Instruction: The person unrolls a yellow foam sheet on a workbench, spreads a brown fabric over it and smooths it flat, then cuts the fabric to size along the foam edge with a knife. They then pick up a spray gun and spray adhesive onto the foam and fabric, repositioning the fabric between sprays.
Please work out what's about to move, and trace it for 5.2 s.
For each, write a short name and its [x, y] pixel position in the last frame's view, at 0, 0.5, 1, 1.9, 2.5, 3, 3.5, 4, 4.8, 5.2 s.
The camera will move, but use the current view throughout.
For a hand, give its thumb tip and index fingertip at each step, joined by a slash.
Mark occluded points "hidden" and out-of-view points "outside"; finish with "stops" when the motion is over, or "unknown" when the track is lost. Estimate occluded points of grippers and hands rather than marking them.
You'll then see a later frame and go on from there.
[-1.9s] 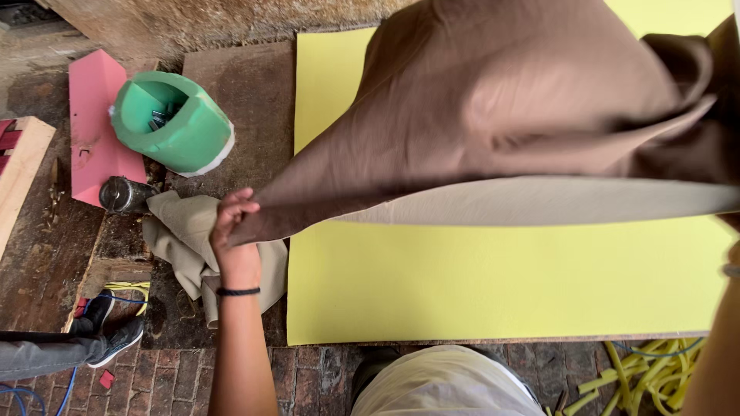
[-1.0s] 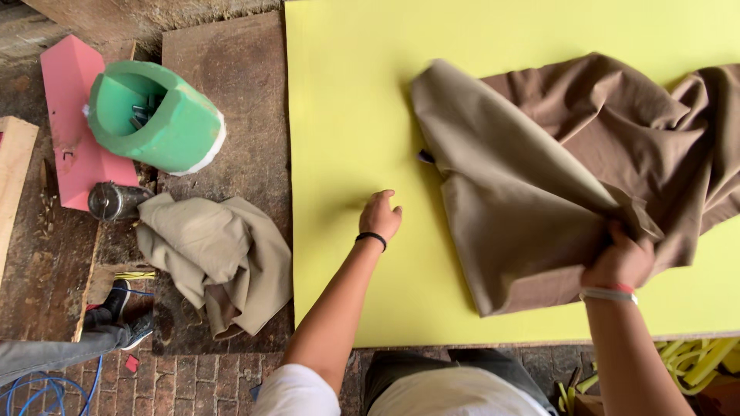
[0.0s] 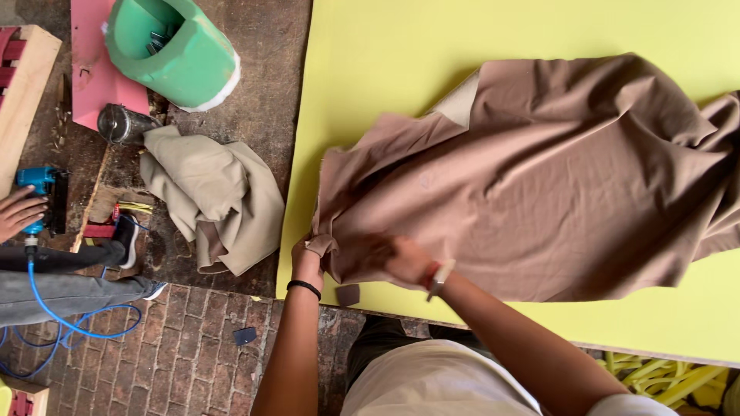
large brown fabric sheet: [538, 185] [522, 183] [525, 180] [526, 150] [522, 183] [506, 197] [503, 187] [492, 183] [485, 206] [486, 215]
left hand: [334, 233]/[330, 232] [310, 232]/[310, 232] [306, 228]/[307, 225] [234, 148]/[251, 144] [295, 220]/[295, 215] [433, 243]/[430, 212] [438, 234]/[425, 199] [378, 265]/[367, 239] [372, 275]/[376, 283] [361, 262]/[363, 264]
right hand: [371, 261]/[366, 239] [407, 236]/[418, 190] [408, 212]/[425, 171] [580, 163]/[583, 162] [642, 265]/[649, 258] [577, 283]/[582, 282] [561, 276]/[558, 276] [457, 302]/[437, 303] [401, 306]/[393, 262] [428, 269]/[420, 255]

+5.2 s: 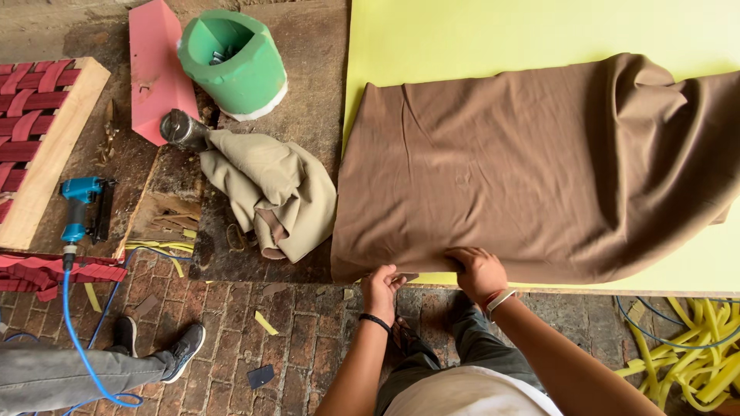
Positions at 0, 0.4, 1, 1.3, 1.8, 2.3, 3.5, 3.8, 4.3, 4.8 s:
large brown fabric sheet: [526, 173] [508, 132] [475, 143] [475, 143] [475, 143] [575, 127] [566, 182] [588, 153] [639, 227] hidden
small brown fabric swatch: [406, 277] [406, 277] [437, 184] [452, 176] [462, 191] hidden outside outside hidden hidden
left hand: [391, 262]/[393, 265] [388, 208]/[389, 213] [368, 318]/[359, 313] [388, 305]/[380, 301] [409, 268]/[401, 263] [372, 213]/[362, 213] [472, 242]/[465, 211] [486, 240]/[463, 224] [355, 271]/[339, 254] outside/[188, 405]
right hand: [457, 264]/[447, 251] [500, 209]/[492, 191] [436, 203]/[442, 176] [438, 209]/[436, 179] [454, 235]/[438, 207] [463, 295]/[447, 249] [498, 308]/[484, 300] [503, 274]/[496, 263] [408, 215]/[387, 205] [248, 380]/[235, 378]

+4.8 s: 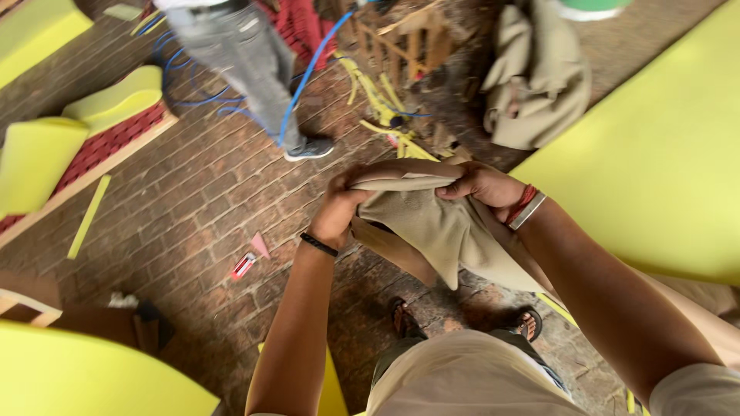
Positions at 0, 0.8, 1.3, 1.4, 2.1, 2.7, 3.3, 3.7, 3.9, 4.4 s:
large brown fabric sheet: [445, 225] outside outside outside outside outside outside outside outside outside
left hand: [377, 193]/[386, 171] [237, 229]/[240, 210] [237, 233]/[231, 223] [238, 233]/[229, 227] [149, 199]/[134, 187] [56, 70]/[52, 69] outside outside outside outside
right hand: [436, 194]/[419, 187] [260, 197]/[246, 198] [237, 208]/[218, 213] [244, 212]/[227, 212] [143, 132]/[127, 124] [47, 44]/[44, 47] outside outside outside outside

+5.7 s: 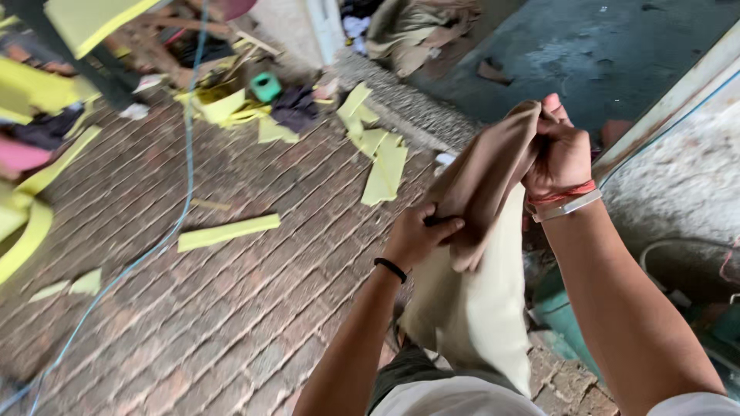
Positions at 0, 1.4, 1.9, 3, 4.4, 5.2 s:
large brown fabric sheet: [480, 237] outside outside outside outside outside
left hand: [457, 222]/[444, 219] outside outside outside outside outside
right hand: [535, 121]/[547, 99] outside outside outside outside outside

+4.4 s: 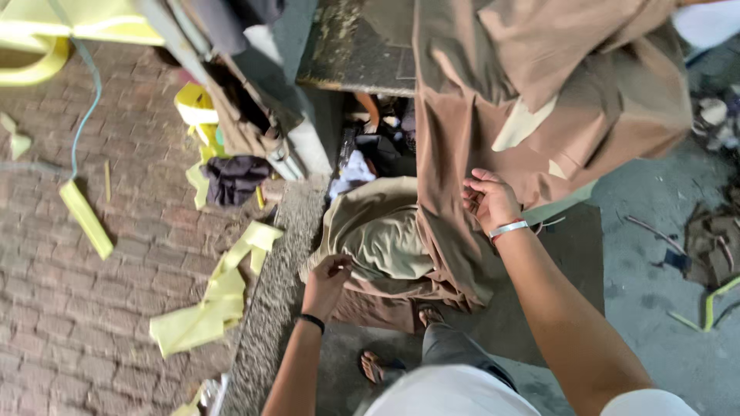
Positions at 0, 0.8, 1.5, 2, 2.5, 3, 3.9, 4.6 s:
left hand: [347, 266]/[348, 258] [317, 271]/[314, 260] outside outside outside outside outside [144, 385]/[155, 382]
right hand: [475, 184]/[477, 173] [396, 211]/[391, 204] [93, 330]/[88, 328] outside outside outside outside outside/[231, 409]

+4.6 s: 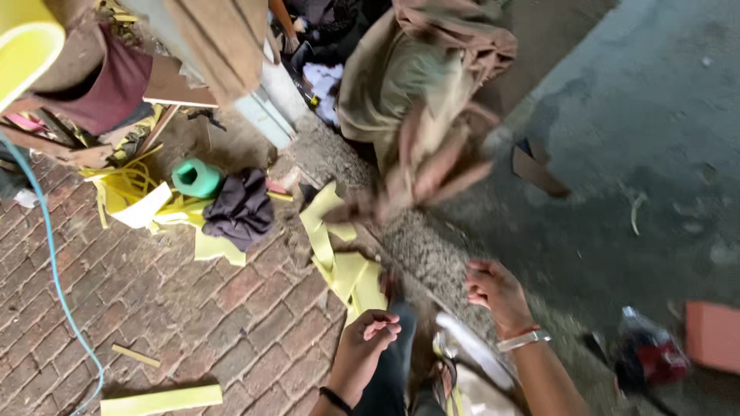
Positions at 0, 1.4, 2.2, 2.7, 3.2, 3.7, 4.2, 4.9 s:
crumpled brown fabric piece: [422, 162] [402, 196] outside hidden hidden hidden hidden hidden
left hand: [390, 332]/[393, 323] [431, 260]/[424, 253] outside outside unknown
right hand: [477, 273]/[472, 265] [434, 203]/[430, 222] outside outside outside unknown

